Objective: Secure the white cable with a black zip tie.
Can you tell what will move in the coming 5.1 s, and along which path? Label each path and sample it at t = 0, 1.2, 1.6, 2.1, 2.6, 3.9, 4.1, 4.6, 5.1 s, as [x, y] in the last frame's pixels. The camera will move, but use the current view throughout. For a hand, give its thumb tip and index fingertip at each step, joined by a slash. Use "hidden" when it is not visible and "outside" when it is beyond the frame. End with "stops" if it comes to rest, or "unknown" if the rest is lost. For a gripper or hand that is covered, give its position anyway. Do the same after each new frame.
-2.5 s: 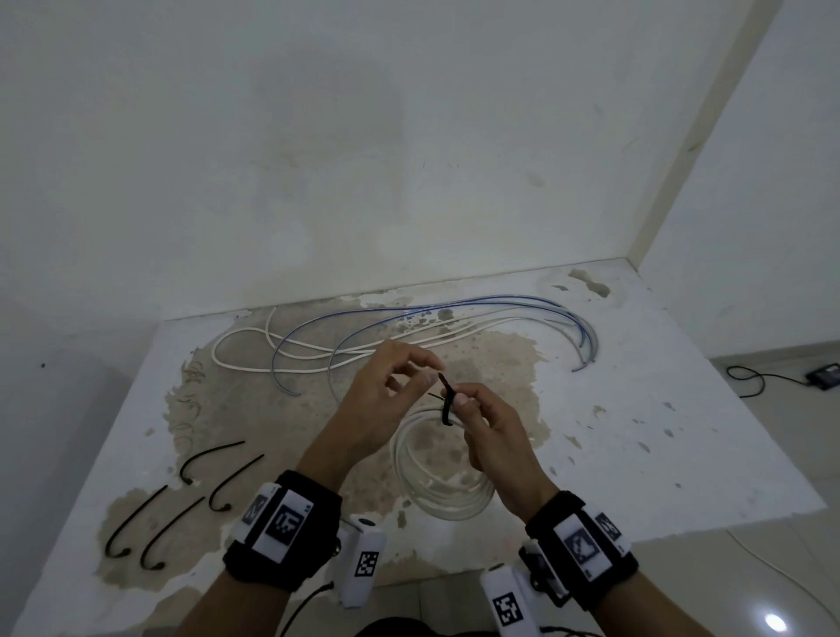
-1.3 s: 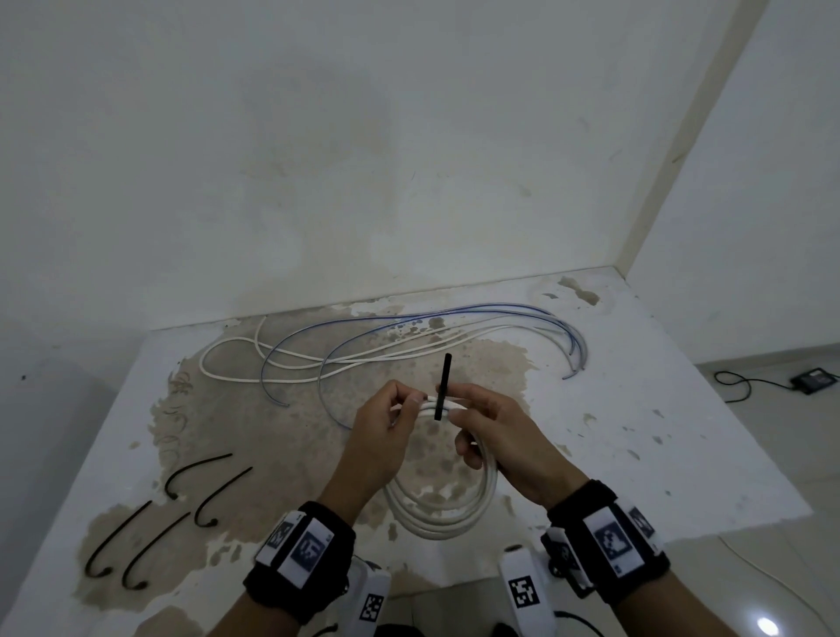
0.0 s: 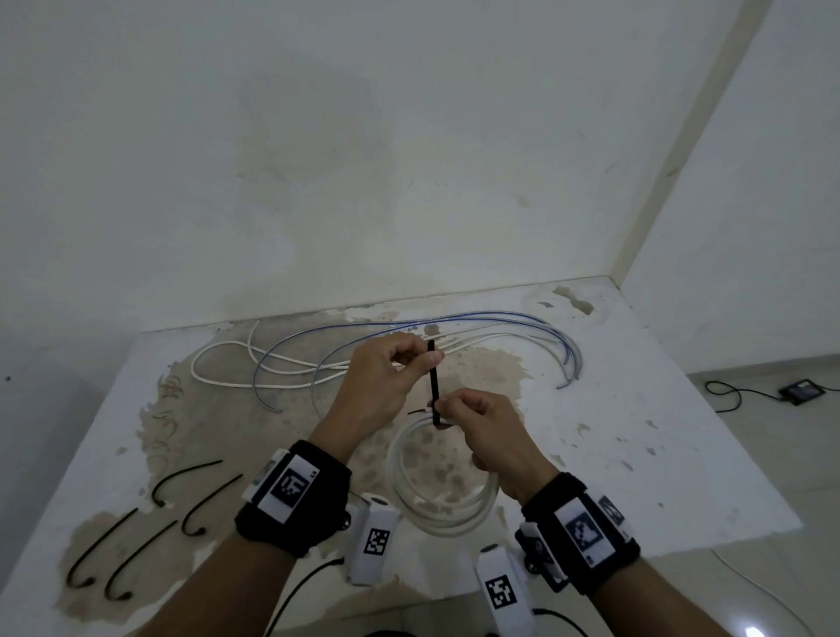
white cable: [442, 475] [427, 412] [435, 423] [434, 433] [434, 443] [453, 425] [442, 420] [445, 439] [485, 432]
black zip tie: [434, 384] [432, 324] [449, 327] [446, 340] [454, 360] [457, 430] [451, 429] [451, 436] [455, 467]
left hand: [436, 353]/[431, 365] [375, 373]/[401, 358] [396, 366]/[417, 345] [390, 375]/[416, 362] [397, 386]/[422, 375] [437, 427]/[439, 428] [434, 427]/[431, 435] [437, 435]/[442, 456] [439, 459]/[444, 483]
right hand: [449, 399]/[437, 414] [471, 375]/[442, 368] [471, 374]/[461, 342] [476, 377]/[450, 362] [472, 382]/[452, 409] [460, 433]/[445, 412] [460, 433]/[443, 421] [455, 443]/[444, 437] [475, 468]/[467, 458]

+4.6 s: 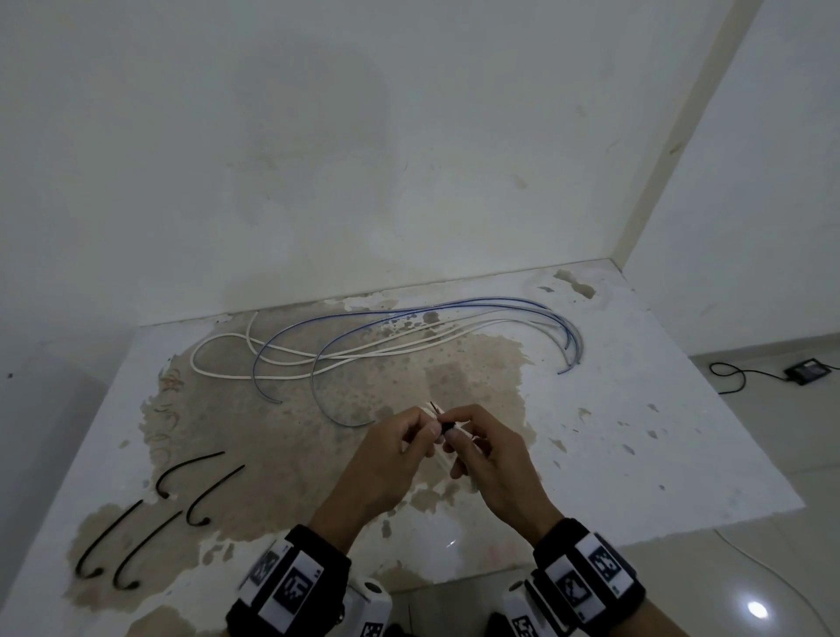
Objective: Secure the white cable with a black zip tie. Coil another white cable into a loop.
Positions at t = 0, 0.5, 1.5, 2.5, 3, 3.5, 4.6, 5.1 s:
white cable: [444, 427] [484, 419] [542, 469] [537, 477] stops
black zip tie: [445, 426] [452, 456] [530, 538] hidden hidden [533, 519] stops
white cable: [357, 352] [357, 352] [357, 352] [546, 229] [587, 190] [557, 222] [487, 321] [432, 314]
left hand: [434, 424]/[439, 444] [437, 447]/[442, 471] [438, 486]/[448, 497] [544, 364]/[553, 350] [559, 339]/[552, 335] [514, 364]/[499, 364] [422, 308]/[443, 322] [388, 348]/[405, 362]
right hand: [452, 432]/[441, 426] [474, 456]/[465, 446] [546, 509]/[547, 475] [545, 481]/[542, 456] [548, 487]/[547, 446] [534, 363]/[528, 362] [495, 343]/[485, 344] [466, 323]/[464, 324]

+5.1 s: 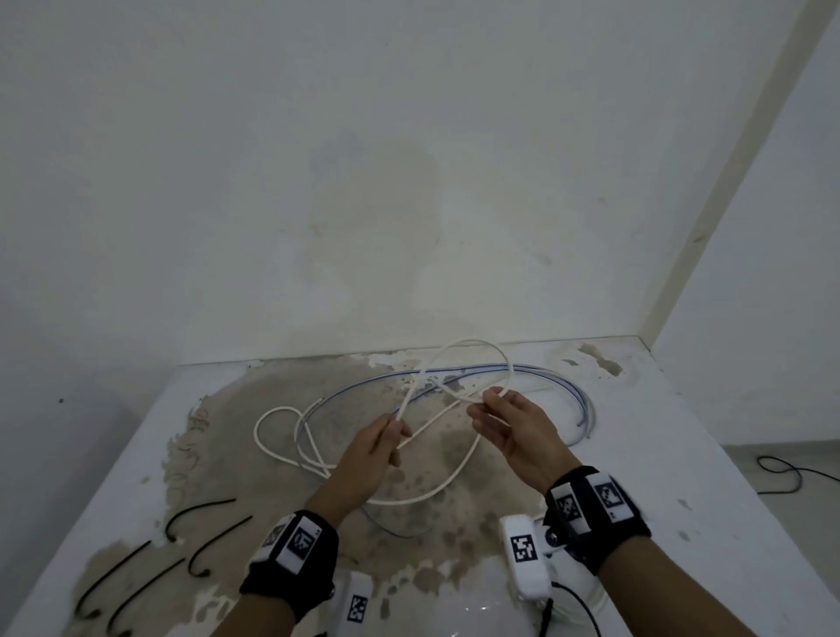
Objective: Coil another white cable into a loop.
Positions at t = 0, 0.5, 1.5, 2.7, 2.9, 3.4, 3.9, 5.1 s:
white cable: [440, 401] [415, 339] [178, 323] [347, 351] [349, 346] [293, 390] [344, 441] [329, 414]
left hand: [403, 415]/[419, 430] [369, 329]/[387, 351] [22, 258]/[48, 255] [334, 286]/[345, 292] [326, 300]/[363, 310] [247, 305]/[223, 321] [309, 366]/[310, 388] [289, 365]/[289, 387]
right hand: [482, 397]/[480, 397] [380, 409]/[378, 387] [508, 342]/[517, 352] [317, 395]/[325, 398] [334, 378]/[326, 392] [420, 512]/[425, 539] [497, 357]/[502, 381] [539, 434]/[572, 460]

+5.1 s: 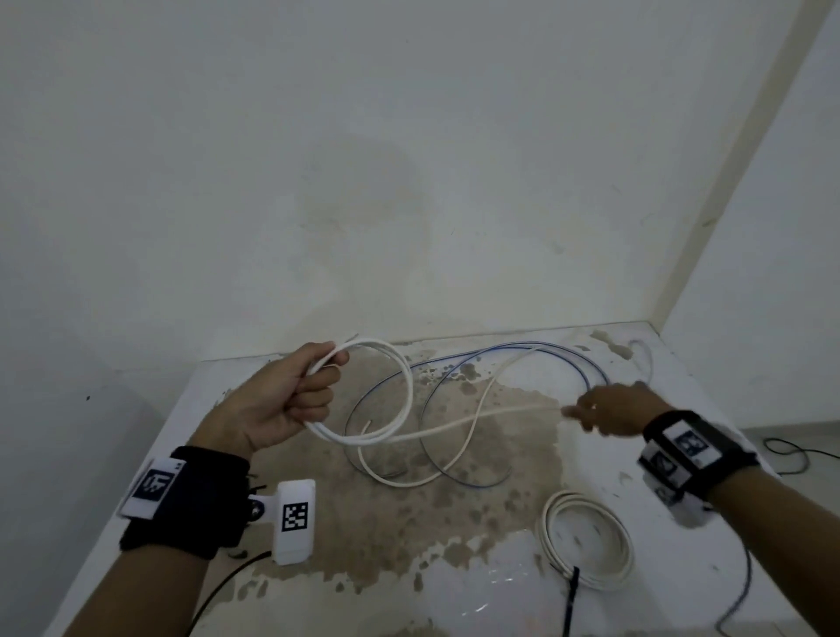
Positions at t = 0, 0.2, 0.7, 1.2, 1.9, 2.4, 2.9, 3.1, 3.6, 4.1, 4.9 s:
white cable: [365, 394] [372, 392] [413, 353] [377, 374] [431, 397] [425, 384] [474, 416] [473, 413] [480, 434] [482, 454] [447, 489]
left hand: [331, 345]/[335, 365] [349, 353]/[352, 370] [386, 322]/[393, 329] [332, 337]/[327, 341] [418, 361]/[435, 368] [391, 347]/[392, 355] [434, 358]/[433, 384] [428, 355]/[441, 382] [438, 366]/[451, 392] [478, 400]/[480, 398] [414, 419]/[438, 435]
right hand: [562, 410]/[595, 433] [561, 322]/[562, 350] [399, 415]/[394, 427] [520, 487]/[534, 515] [462, 363]/[448, 345] [475, 491]/[467, 499] [535, 394]/[533, 376] [538, 389]/[518, 364] [509, 395]/[496, 366] [509, 415]/[490, 385] [467, 426]/[451, 461]

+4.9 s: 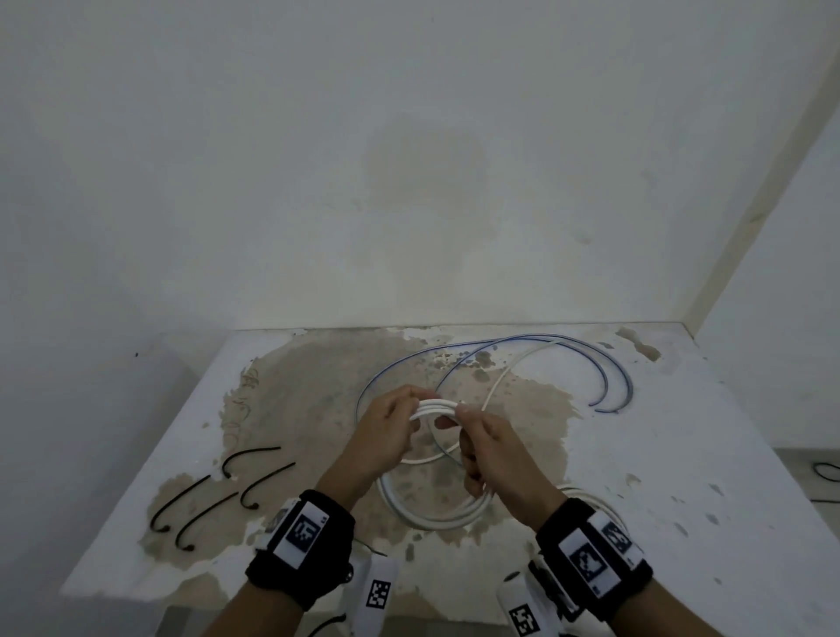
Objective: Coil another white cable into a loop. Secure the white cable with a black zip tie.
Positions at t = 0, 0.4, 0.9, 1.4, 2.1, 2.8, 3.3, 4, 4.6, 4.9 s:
white cable: [434, 464] [376, 474] [348, 432] [355, 431] [368, 431] [373, 464] [411, 456] [424, 431] [432, 410] [430, 428]
black zip tie: [264, 482] [264, 482] [264, 482] [264, 482] [264, 482] [264, 482] [281, 473] [372, 416] [429, 441] [408, 402]
left hand: [410, 395]/[433, 412] [345, 413]/[370, 411] [292, 396]/[313, 392] [317, 394]/[334, 389] [330, 386]/[349, 379] [283, 471]/[294, 469] [274, 497]/[274, 500] [350, 404]/[371, 397] [439, 451]/[421, 421] [435, 422]/[416, 403]
right hand: [460, 406]/[441, 437] [393, 408]/[390, 440] [378, 395]/[366, 401] [394, 394]/[392, 348] [394, 389]/[370, 370] [401, 424]/[392, 440] [445, 424]/[431, 435] [451, 390]/[438, 407] [455, 376]/[442, 388] [455, 369]/[453, 408]

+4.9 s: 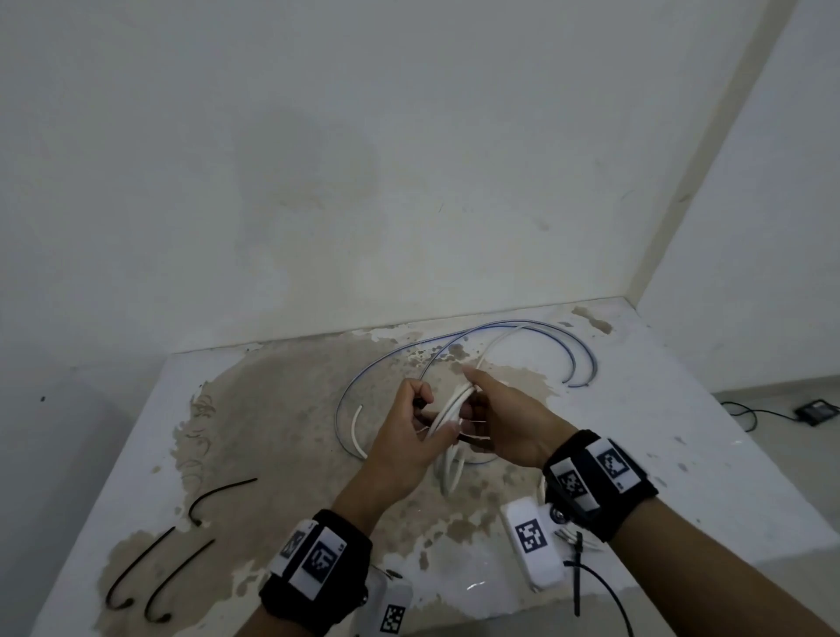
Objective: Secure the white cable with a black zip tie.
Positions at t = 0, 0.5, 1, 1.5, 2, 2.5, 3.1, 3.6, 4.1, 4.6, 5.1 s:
white cable: [450, 431] [445, 424] [436, 419] [442, 425] [468, 415] [480, 416] [470, 424] [465, 426] [456, 426] [453, 427] [452, 437]
black zip tie: [423, 407] [433, 415] [452, 403] [462, 418] [472, 403] [478, 398] [479, 389] [462, 393] [455, 395] [455, 401] [455, 410]
left hand: [457, 424]/[434, 408] [441, 405]/[423, 397] [440, 404]/[421, 396] [425, 400]/[426, 407] [455, 423]/[456, 393] [455, 413]/[459, 390] [464, 408]/[473, 391] [454, 395]/[465, 378] [451, 398]/[455, 373] [443, 394]/[448, 383] [446, 399]/[449, 392]
right hand: [462, 366]/[467, 407] [456, 420]/[453, 428] [434, 424]/[427, 411] [444, 431]/[427, 411] [471, 403]/[453, 397] [473, 403]/[478, 395] [483, 394]/[467, 392] [487, 392]/[473, 366] [475, 394]/[463, 367] [472, 396]/[458, 370] [471, 400]/[458, 388]

